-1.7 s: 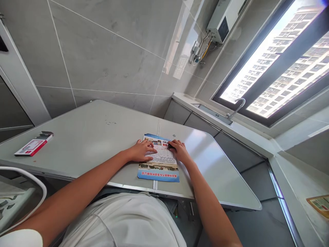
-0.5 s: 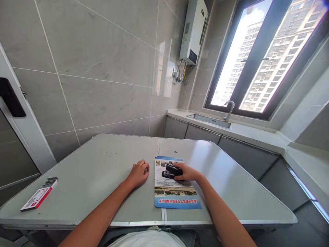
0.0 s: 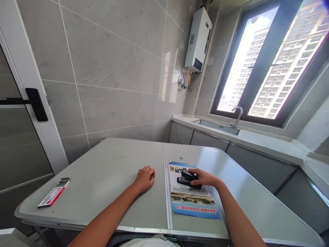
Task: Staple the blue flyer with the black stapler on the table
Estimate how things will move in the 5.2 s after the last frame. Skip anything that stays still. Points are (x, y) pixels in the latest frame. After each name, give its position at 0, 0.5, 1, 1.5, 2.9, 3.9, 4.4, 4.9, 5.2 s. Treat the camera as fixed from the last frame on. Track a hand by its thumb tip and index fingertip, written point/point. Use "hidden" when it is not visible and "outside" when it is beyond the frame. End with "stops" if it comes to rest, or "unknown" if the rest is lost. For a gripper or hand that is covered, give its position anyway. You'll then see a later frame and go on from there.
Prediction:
blue flyer: (191, 189) (191, 189) (191, 189) (191, 189) (183, 187) (145, 195) (153, 193) (150, 188) (147, 185)
black stapler: (189, 179) (190, 179) (190, 179) (190, 179) (182, 183) (144, 189) (153, 189) (146, 184) (146, 184)
left hand: (151, 177)/(154, 178) (151, 177)/(154, 179) (151, 177)/(154, 179) (156, 175)/(157, 172) (168, 161)/(169, 165) (137, 167)/(137, 168) (147, 164)/(144, 168) (141, 165)/(140, 166) (137, 164)/(137, 165)
right hand: (192, 182)/(187, 173) (204, 168)/(207, 173) (202, 169)/(206, 173) (197, 180)/(190, 173) (186, 188)/(180, 179) (147, 197)/(148, 190) (154, 196)/(153, 187) (168, 161)/(169, 162) (162, 160)/(164, 160)

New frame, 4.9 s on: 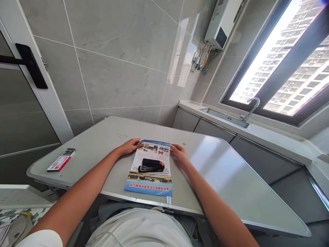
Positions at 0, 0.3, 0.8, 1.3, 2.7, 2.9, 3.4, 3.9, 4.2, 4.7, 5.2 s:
small strip of staples: (185, 145) (185, 145) (185, 145) (185, 145) (151, 136) stops
left hand: (144, 146)/(143, 147) (140, 144)/(140, 145) (140, 145)/(140, 145) (140, 144)/(140, 145) (140, 144)/(143, 141) (140, 144)/(142, 141) (140, 145)/(141, 143) (138, 143)/(140, 143) (138, 142)/(140, 142) (143, 143)/(143, 143) (143, 141)/(140, 140)
right hand: (171, 145)/(171, 145) (165, 143)/(166, 143) (165, 141)/(166, 140) (163, 141)/(163, 141) (148, 136)/(150, 133) (158, 137)/(160, 135) (209, 159)/(210, 163) (212, 156)/(218, 163) (209, 156)/(216, 162) (207, 156)/(215, 162) (182, 159)/(186, 165)

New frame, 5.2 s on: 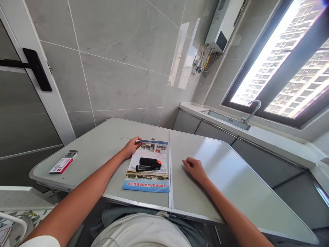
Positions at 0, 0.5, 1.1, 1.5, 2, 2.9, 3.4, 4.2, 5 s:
blue flyer: (149, 165) (147, 165) (145, 165) (147, 167) (157, 172) (169, 181) (174, 175) stops
black stapler: (149, 165) (149, 165) (149, 165) (149, 165) (149, 165) (149, 165) (171, 166) stops
left hand: (145, 143)/(142, 142) (144, 142)/(141, 140) (143, 142)/(140, 140) (145, 143)/(142, 140) (153, 146)/(150, 144) (160, 167)/(164, 162) (160, 159)/(164, 158) (161, 169)/(161, 164) (161, 170)/(159, 166)
right hand: (184, 161)/(188, 167) (164, 164)/(165, 163) (160, 176)/(159, 175) (162, 184)/(160, 185) (175, 189)/(171, 191) (177, 179)/(176, 171) (170, 167)/(168, 159) (173, 163)/(171, 158) (181, 160)/(185, 168)

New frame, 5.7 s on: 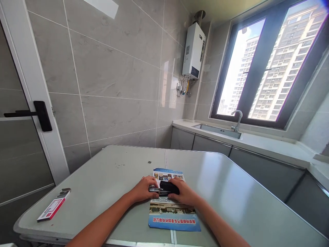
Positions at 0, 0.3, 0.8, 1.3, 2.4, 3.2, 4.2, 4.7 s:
black stapler: (168, 189) (169, 182) (168, 185) (175, 178) (172, 192) stops
small strip of staples: hidden hidden hidden hidden hidden (162, 181) (170, 170) (195, 168)
left hand: (160, 199)/(159, 189) (157, 185)/(158, 174) (156, 179)/(158, 179) (155, 180)/(155, 179) (159, 183)/(160, 182) (161, 183)/(158, 178) (157, 176)/(155, 175) (148, 168)/(151, 164)
right hand: (170, 193)/(168, 185) (173, 188)/(168, 183) (175, 187)/(165, 186) (182, 183)/(176, 177) (171, 195)/(167, 186) (170, 196)/(162, 186) (178, 180)/(172, 173) (199, 176)/(193, 171)

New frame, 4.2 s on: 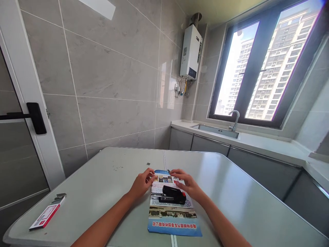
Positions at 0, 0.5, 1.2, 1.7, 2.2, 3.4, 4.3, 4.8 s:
black stapler: (172, 196) (172, 196) (172, 196) (172, 196) (172, 195) (173, 189) stops
small strip of staples: (169, 172) (194, 169) hidden hidden (192, 172) stops
left hand: (155, 178)/(154, 177) (147, 170)/(150, 166) (144, 180)/(149, 182) (144, 182)/(147, 185) (143, 181)/(146, 182) (159, 188)/(160, 187) (159, 189)/(158, 191) (158, 192)/(159, 190)
right hand: (178, 181)/(171, 174) (198, 177)/(192, 172) (193, 177)/(189, 172) (184, 173)/(183, 175) (184, 196)/(181, 189) (173, 192)/(171, 185) stops

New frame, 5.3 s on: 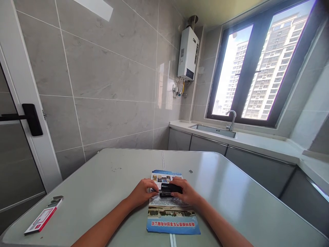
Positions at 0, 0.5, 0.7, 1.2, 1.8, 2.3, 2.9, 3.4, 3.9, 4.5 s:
black stapler: (171, 191) (174, 185) (175, 186) (168, 197) (193, 170) (193, 179) (193, 183) (191, 183) (188, 181) (187, 182)
left hand: (158, 193)/(159, 193) (156, 189)/(162, 187) (156, 190)/(161, 190) (156, 196)/(157, 193) (161, 203)/(165, 193) (160, 202)/(164, 192) (158, 203)/(162, 194) (158, 205)/(163, 197) (159, 208)/(165, 200) (159, 209)/(165, 200)
right hand: (171, 194)/(169, 186) (174, 189)/(172, 182) (176, 189)/(174, 182) (169, 200)/(166, 192) (192, 172)/(192, 168) (192, 181)/(190, 175) (191, 184)/(188, 181) (189, 185)/(186, 183) (185, 183)/(180, 178) (184, 185)/(178, 181)

